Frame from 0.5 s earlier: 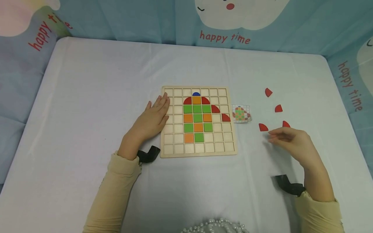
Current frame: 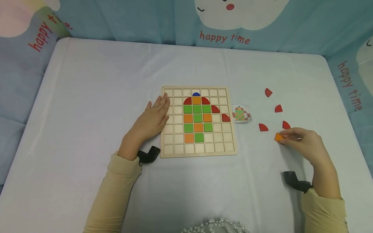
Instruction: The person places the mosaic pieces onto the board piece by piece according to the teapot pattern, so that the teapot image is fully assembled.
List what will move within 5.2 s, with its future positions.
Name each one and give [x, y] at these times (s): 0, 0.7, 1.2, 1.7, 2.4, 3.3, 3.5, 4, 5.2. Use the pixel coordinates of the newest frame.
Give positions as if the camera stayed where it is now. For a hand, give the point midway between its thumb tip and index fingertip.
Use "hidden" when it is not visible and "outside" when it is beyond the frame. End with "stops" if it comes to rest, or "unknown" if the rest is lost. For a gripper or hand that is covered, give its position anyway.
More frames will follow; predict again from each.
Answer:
orange square tile: [279, 138] [276, 137] [267, 139] [252, 138] [233, 138] [216, 136] [214, 137] [211, 137] [209, 137]
right hand: [279, 138] [275, 138] [265, 141] [251, 140] [229, 140] [214, 134] [212, 135] [210, 136] [226, 130]

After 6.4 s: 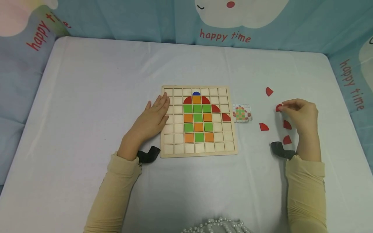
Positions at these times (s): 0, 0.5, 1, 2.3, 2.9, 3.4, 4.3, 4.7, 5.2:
red quarter-circle tile: [279, 107] [279, 107] [276, 108] [242, 114] [228, 126] stops
right hand: [280, 106] [278, 107] [275, 109] [242, 115] [227, 125] [226, 123] [232, 117] [262, 113] [269, 121]

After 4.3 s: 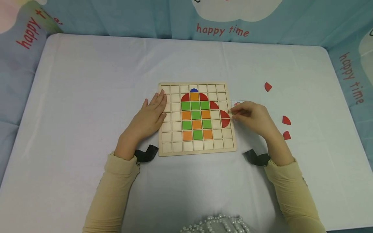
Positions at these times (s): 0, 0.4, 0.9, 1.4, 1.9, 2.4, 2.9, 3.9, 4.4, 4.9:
red quarter-circle tile: [262, 124] [262, 124] [262, 124] [262, 122] [262, 122] [262, 124] [253, 128] [238, 132] [228, 133] [221, 132]
right hand: [231, 114] [261, 110] [268, 117] [258, 122] [259, 124] [260, 125] [253, 128] [239, 131] [228, 132] [222, 131]

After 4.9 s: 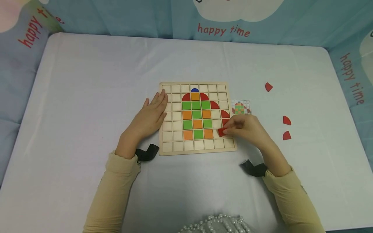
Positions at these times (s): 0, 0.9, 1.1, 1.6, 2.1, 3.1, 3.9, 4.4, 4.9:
right hand: [222, 131] [219, 133] [219, 132] [219, 131] [223, 128] [264, 89] [265, 86] [264, 93] [265, 89]

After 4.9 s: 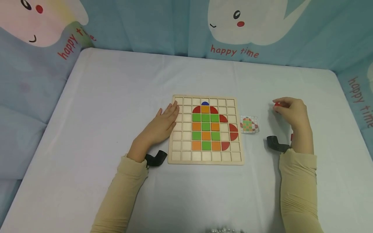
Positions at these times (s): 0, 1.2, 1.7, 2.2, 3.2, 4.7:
red quarter-circle tile: [278, 104] [247, 105] [231, 109] [199, 118] [178, 126] [178, 126]
right hand: [273, 105] [248, 103] [231, 108] [197, 118] [177, 125] [281, 124]

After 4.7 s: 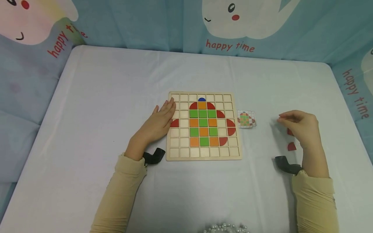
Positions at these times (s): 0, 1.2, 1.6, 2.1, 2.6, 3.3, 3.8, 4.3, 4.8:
red quarter-circle tile: [290, 132] [291, 131] [288, 130] [282, 127] [271, 126] [238, 118] [214, 117] [191, 122] [186, 122]
right hand: [278, 118] [289, 133] [287, 131] [281, 127] [271, 126] [237, 119] [213, 118] [189, 123] [183, 122]

